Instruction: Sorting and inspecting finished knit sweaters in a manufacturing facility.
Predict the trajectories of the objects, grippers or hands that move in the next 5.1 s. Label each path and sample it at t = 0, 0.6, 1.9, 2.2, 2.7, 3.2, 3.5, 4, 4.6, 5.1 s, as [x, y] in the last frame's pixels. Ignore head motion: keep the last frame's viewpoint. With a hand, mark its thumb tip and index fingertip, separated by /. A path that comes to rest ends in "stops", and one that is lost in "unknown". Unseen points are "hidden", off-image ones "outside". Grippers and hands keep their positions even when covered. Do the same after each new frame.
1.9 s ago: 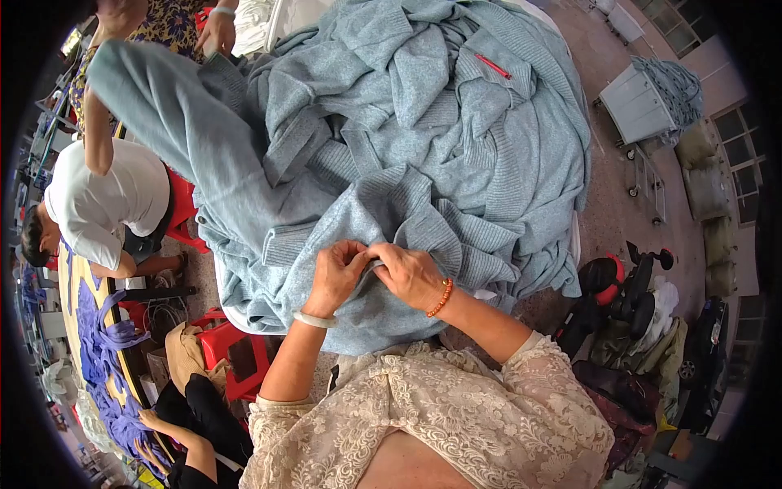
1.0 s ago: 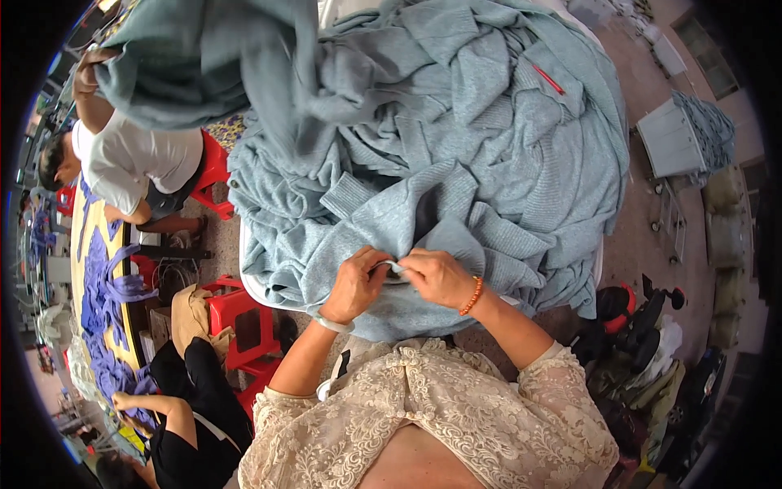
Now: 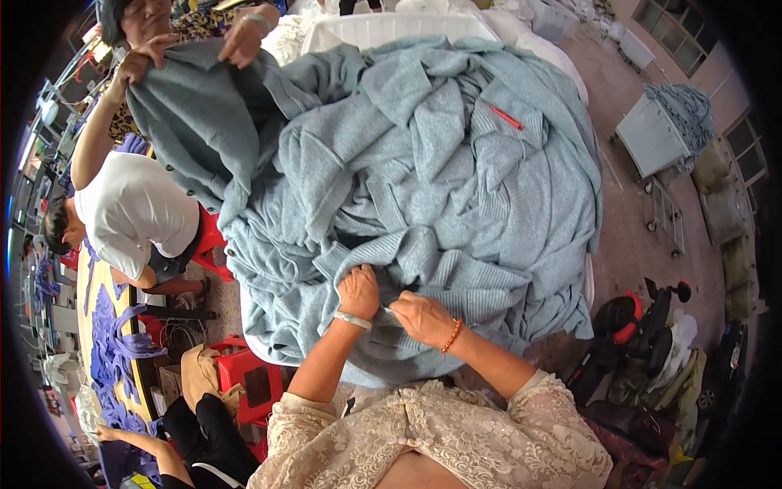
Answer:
light blue knit cardigan: [397, 300] [394, 297] [397, 310] [402, 316] [406, 314] [436, 319] [419, 328] [346, 370] hidden hidden
light blue knit cardigan: hidden hidden hidden hidden hidden hidden hidden hidden [439, 317] [454, 330]
left hand: [368, 275]/[365, 273] [390, 289]/[392, 293] [416, 306]/[417, 311] [420, 325]/[416, 308] [408, 320]/[406, 314] [400, 339]/[378, 313] [388, 340]/[378, 316] [306, 418]/[271, 370] [405, 360]/[394, 346] [410, 306]/[427, 305]
right hand: [396, 313]/[398, 312] [397, 306]/[393, 286] [430, 320]/[420, 302] [429, 316]/[422, 301] [433, 318]/[420, 309] [509, 277]/[503, 277] [473, 341]/[457, 257] [371, 356]/[344, 337] [491, 230]/[482, 223] [462, 390]/[452, 389]

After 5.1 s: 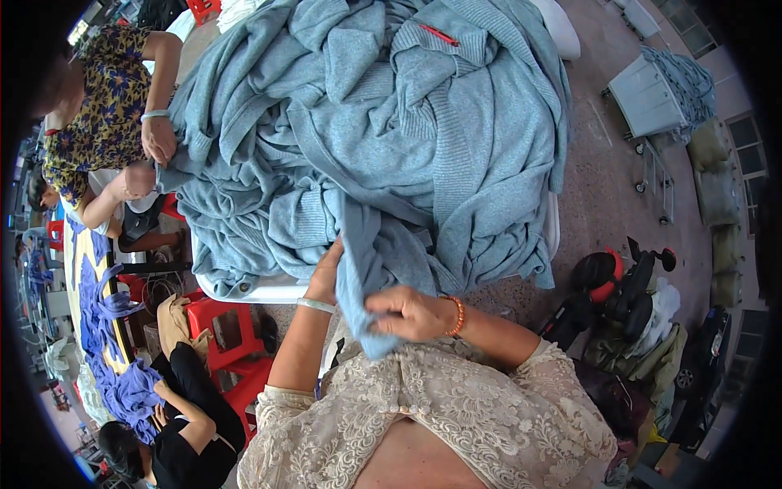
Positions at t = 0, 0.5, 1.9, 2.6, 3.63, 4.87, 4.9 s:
light blue knit cardigan: [379, 263] [265, 318] [244, 236] [292, 183] [303, 279] [281, 256] [278, 259]
left hand: [341, 237]/[363, 237] [239, 384]/[250, 367] [280, 297]/[278, 291] [176, 248]/[163, 236] [225, 334]/[220, 321] [245, 279]/[244, 275] [241, 283]/[240, 281]
right hand: [376, 331]/[366, 328] [362, 291]/[349, 251] [294, 280]/[261, 280] [578, 29]/[575, 10] [412, 271]/[401, 259] [264, 194]/[260, 176] [272, 196]/[265, 176]

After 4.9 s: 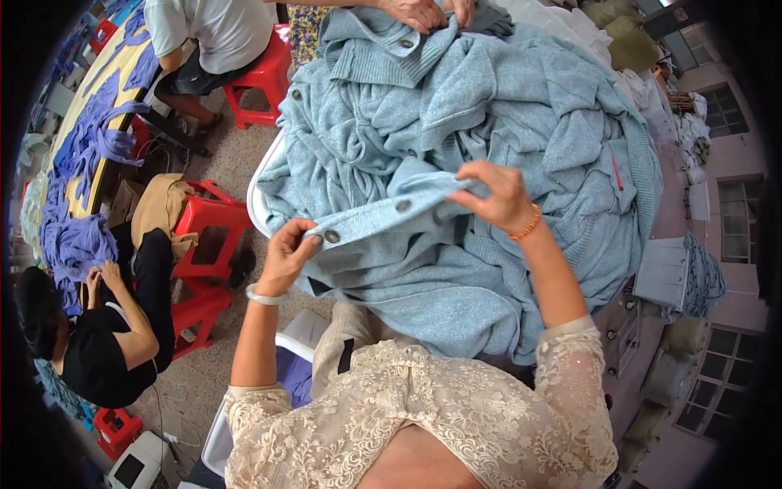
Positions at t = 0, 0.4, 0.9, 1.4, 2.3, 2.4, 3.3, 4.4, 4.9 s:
light blue knit cardigan: [403, 251] [417, 266] [436, 262] [430, 260] [407, 254] [406, 254] [402, 267] [429, 268] [429, 274]
red thread snips: [617, 172] [617, 172] [617, 172] [608, 163] [380, 264] [376, 263] [407, 224] [482, 243] [486, 258]
left hand: [319, 236]/[317, 232] [315, 253]/[316, 250] [328, 255]/[325, 236] [322, 254]/[318, 253] [330, 262]/[335, 256] [330, 263]/[334, 257] [332, 264]/[341, 257] [369, 254]/[370, 241] [431, 243]/[425, 233]
right hand: [451, 195]/[464, 175] [517, 223]/[509, 205] [582, 216]/[588, 202] [611, 168]/[612, 157] [383, 273]/[373, 248] [378, 272]/[368, 248] [410, 234]/[409, 216] [474, 238]/[480, 236] [481, 259]/[488, 239]

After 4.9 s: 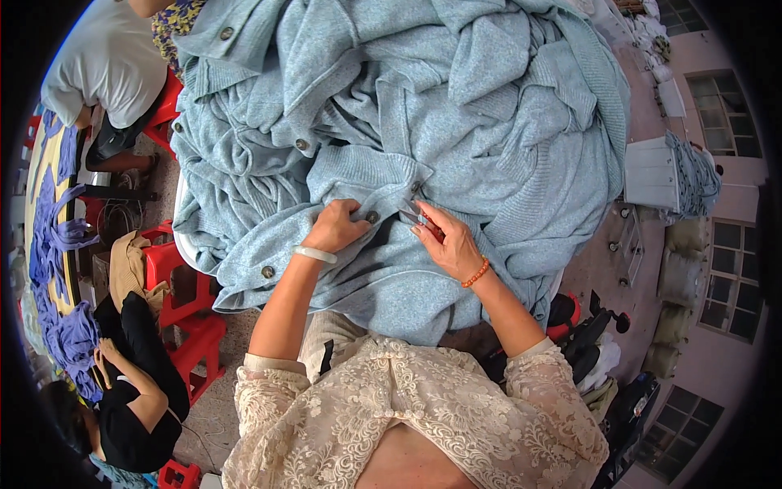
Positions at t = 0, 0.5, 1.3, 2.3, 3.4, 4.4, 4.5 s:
light blue knit cardigan: [373, 257] [369, 255] [374, 257] [368, 257] [424, 246] [378, 268] [378, 266]
red thread snips: [425, 225] [397, 232] [398, 223] [416, 190] [519, 183] hidden hidden
left hand: [364, 224]/[357, 213] [362, 233]/[365, 229] [365, 235]/[369, 228] [320, 263]/[333, 243] [366, 254]/[364, 228] [343, 309]/[338, 291] [339, 309]/[336, 295]
right hand: [418, 229]/[421, 203] [401, 244]/[394, 213] [400, 231]/[395, 210] [391, 199]/[395, 196] [508, 175]/[521, 190] [439, 291]/[436, 280] [439, 285]/[438, 272]

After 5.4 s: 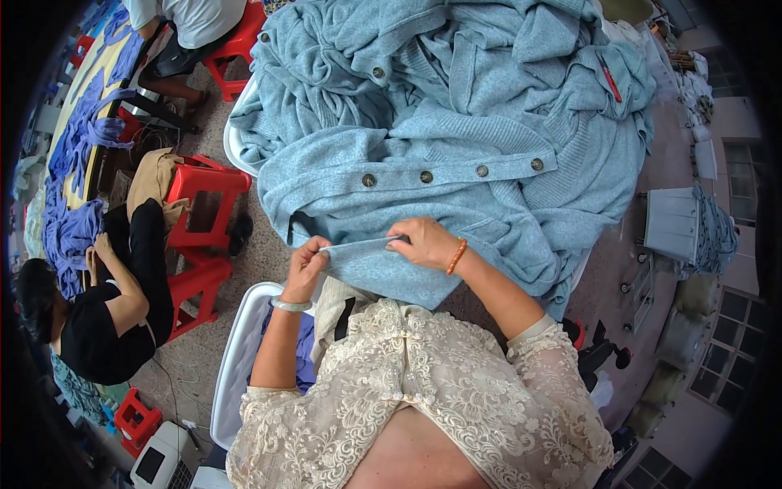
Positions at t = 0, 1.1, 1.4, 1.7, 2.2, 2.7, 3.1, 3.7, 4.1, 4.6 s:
light blue knit cardigan: [409, 208] [415, 211] [418, 209] [404, 211] [410, 201] [405, 184] [403, 180] [367, 181] [363, 173] [365, 183]
left hand: [327, 252]/[330, 254] [324, 248]/[322, 252] [311, 246]/[309, 251] [301, 252]/[302, 251] [321, 265]/[317, 252] [370, 235]/[373, 215] [374, 176]/[365, 172] [404, 199]/[400, 194] [396, 197]/[393, 195] [400, 204]/[397, 201]
right hand: [392, 245]/[392, 237] [534, 243]/[528, 239] [557, 208]/[547, 193] [581, 183]/[577, 171] [360, 234]/[359, 232] [387, 224]/[381, 219] [389, 218]/[388, 213] [403, 204]/[395, 191] [407, 200]/[400, 194] [417, 205]/[416, 206]

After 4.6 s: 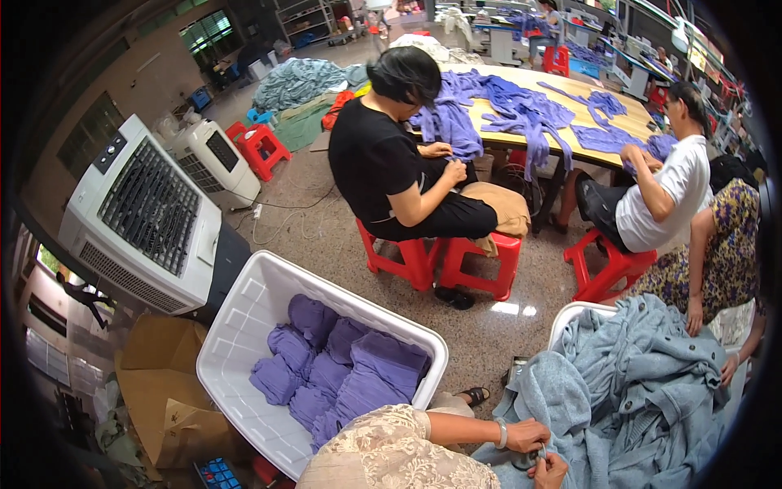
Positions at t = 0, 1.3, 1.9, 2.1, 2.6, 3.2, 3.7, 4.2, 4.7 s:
light blue knit cardigan: [550, 418] [564, 421] [555, 416] [552, 425] [549, 444] [552, 459] [562, 456] [560, 458] [554, 457]
left hand: [538, 448]/[539, 445] [559, 461]/[553, 460] [552, 460]/[552, 458] [549, 463]/[548, 461] [530, 438]/[525, 427] [553, 479]/[553, 475] [554, 479]/[550, 479] [544, 474]/[550, 473] [547, 452]/[552, 451]
right hand: [540, 459]/[537, 458] [557, 468]/[564, 460] [555, 466]/[554, 463] [555, 474]/[550, 477] [532, 487]/outside outside [539, 487]/[557, 485] outside/[546, 485] outside

